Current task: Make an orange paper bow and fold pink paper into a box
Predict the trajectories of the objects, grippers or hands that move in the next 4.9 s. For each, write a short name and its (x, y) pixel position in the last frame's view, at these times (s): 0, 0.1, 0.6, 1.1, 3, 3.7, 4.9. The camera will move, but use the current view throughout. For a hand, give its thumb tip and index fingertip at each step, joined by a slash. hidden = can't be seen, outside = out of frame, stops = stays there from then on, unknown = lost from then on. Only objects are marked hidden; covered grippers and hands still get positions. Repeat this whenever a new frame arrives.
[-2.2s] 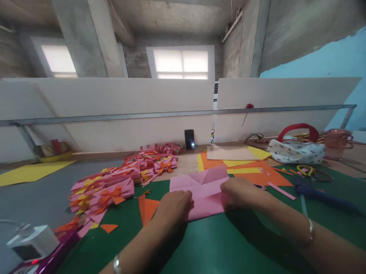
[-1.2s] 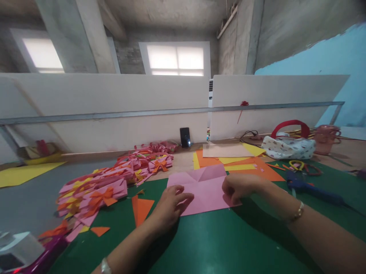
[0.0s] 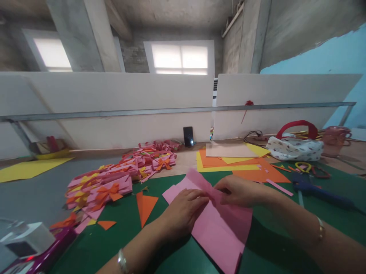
pink paper sheet: (213, 215) (212, 215) (207, 217) (210, 217) (196, 189) (199, 190) (197, 193)
left hand: (204, 207)/(213, 202) (203, 206)/(212, 202) (187, 200)/(193, 201) (203, 211)/(206, 205) (180, 179)/(180, 186) (187, 183)/(173, 169) (189, 186)/(188, 180)
right hand: (223, 200)/(229, 202) (222, 203)/(227, 206) (221, 207)/(216, 215) (224, 211)/(217, 206) (220, 159)/(220, 166) (209, 184)/(205, 167) (199, 190)/(207, 160)

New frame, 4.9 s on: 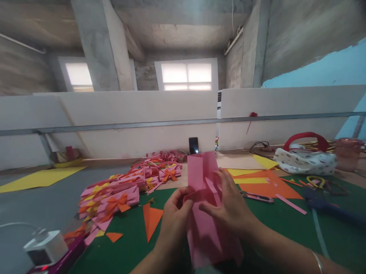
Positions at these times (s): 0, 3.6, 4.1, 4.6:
pink paper sheet: (204, 207) outside outside outside
left hand: (195, 199)/(194, 193) (192, 243)/(187, 253) (194, 262)/(194, 272) (191, 258)/(194, 271)
right hand: (205, 204)/(213, 173) (220, 237)/(228, 240) (230, 244)/(231, 254) (232, 249)/(231, 254)

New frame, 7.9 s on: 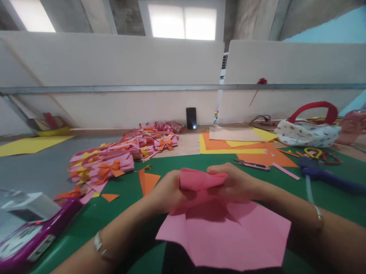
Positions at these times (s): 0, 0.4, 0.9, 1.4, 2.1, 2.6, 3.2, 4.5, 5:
pink paper sheet: (217, 221) (217, 223) (226, 221) (220, 236) (215, 238) (224, 239) (226, 241) (214, 227) (225, 228)
left hand: (192, 195)/(195, 194) (193, 196)/(189, 194) (192, 200)/(199, 203) (193, 198)/(202, 209) (202, 195)/(192, 211) (196, 194)/(196, 200) (199, 196)/(188, 208) (193, 170)/(210, 187) unknown
right hand: (215, 190)/(219, 189) (220, 196)/(217, 196) (226, 194)/(213, 200) (215, 193)/(218, 199) (215, 195)/(215, 200) (213, 196)/(215, 200) (212, 194)/(216, 202) (201, 188)/(200, 201) (208, 189)/(211, 200)

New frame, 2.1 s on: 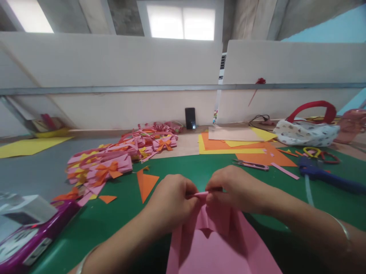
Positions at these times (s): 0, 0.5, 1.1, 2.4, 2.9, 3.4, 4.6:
pink paper sheet: (213, 240) (222, 240) (224, 243) (212, 229) (223, 229) (221, 237) (209, 231)
left hand: (200, 196)/(190, 212) (194, 195)/(194, 201) (197, 196)/(186, 209) (191, 170)/(208, 187) unknown
right hand: (213, 195)/(213, 201) (211, 196)/(213, 201) (210, 195)/(214, 202) (199, 189)/(198, 202) (206, 189)/(209, 201) (207, 197)/(211, 206) (220, 199)/(226, 206)

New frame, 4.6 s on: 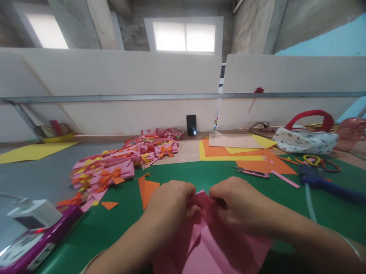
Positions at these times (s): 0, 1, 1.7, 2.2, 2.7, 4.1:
pink paper sheet: (209, 240) (206, 243) (202, 249) (207, 245) (207, 250) hidden
left hand: (189, 208)/(186, 212) (193, 210)/(193, 218) (193, 215)/(189, 221) (181, 216)/(179, 226) (177, 205)/(182, 212) unknown
right hand: (220, 206)/(226, 214) (219, 210)/(216, 215) (212, 207)/(213, 214) (221, 202)/(221, 211) (221, 209)/(219, 213) unknown

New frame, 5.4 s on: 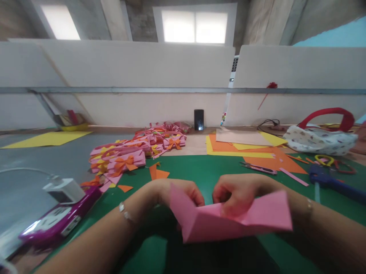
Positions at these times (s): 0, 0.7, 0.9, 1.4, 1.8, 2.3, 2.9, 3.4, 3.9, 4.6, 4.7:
pink paper sheet: (220, 219) (224, 252) (227, 254) (220, 247) (210, 226) (207, 229) (215, 156) (210, 148) (203, 152) (200, 148) (200, 146)
left hand: (195, 220)/(194, 219) (209, 215)/(209, 207) (207, 223)/(206, 222) (200, 212)/(201, 222) (190, 190)/(186, 198) (199, 191)/(194, 199) (201, 177)/(200, 161) (207, 162)/(196, 154) (199, 168)/(197, 155) (197, 164)/(198, 153) (196, 162)/(197, 154)
right hand: (229, 214)/(225, 218) (220, 209)/(225, 216) (218, 213)/(225, 218) (228, 214)/(232, 220) (231, 198)/(231, 203) (219, 196)/(218, 201) (224, 160)/(218, 153) (219, 164)/(218, 163) (213, 166)/(211, 169) (213, 171)/(210, 167) (213, 173)/(210, 167)

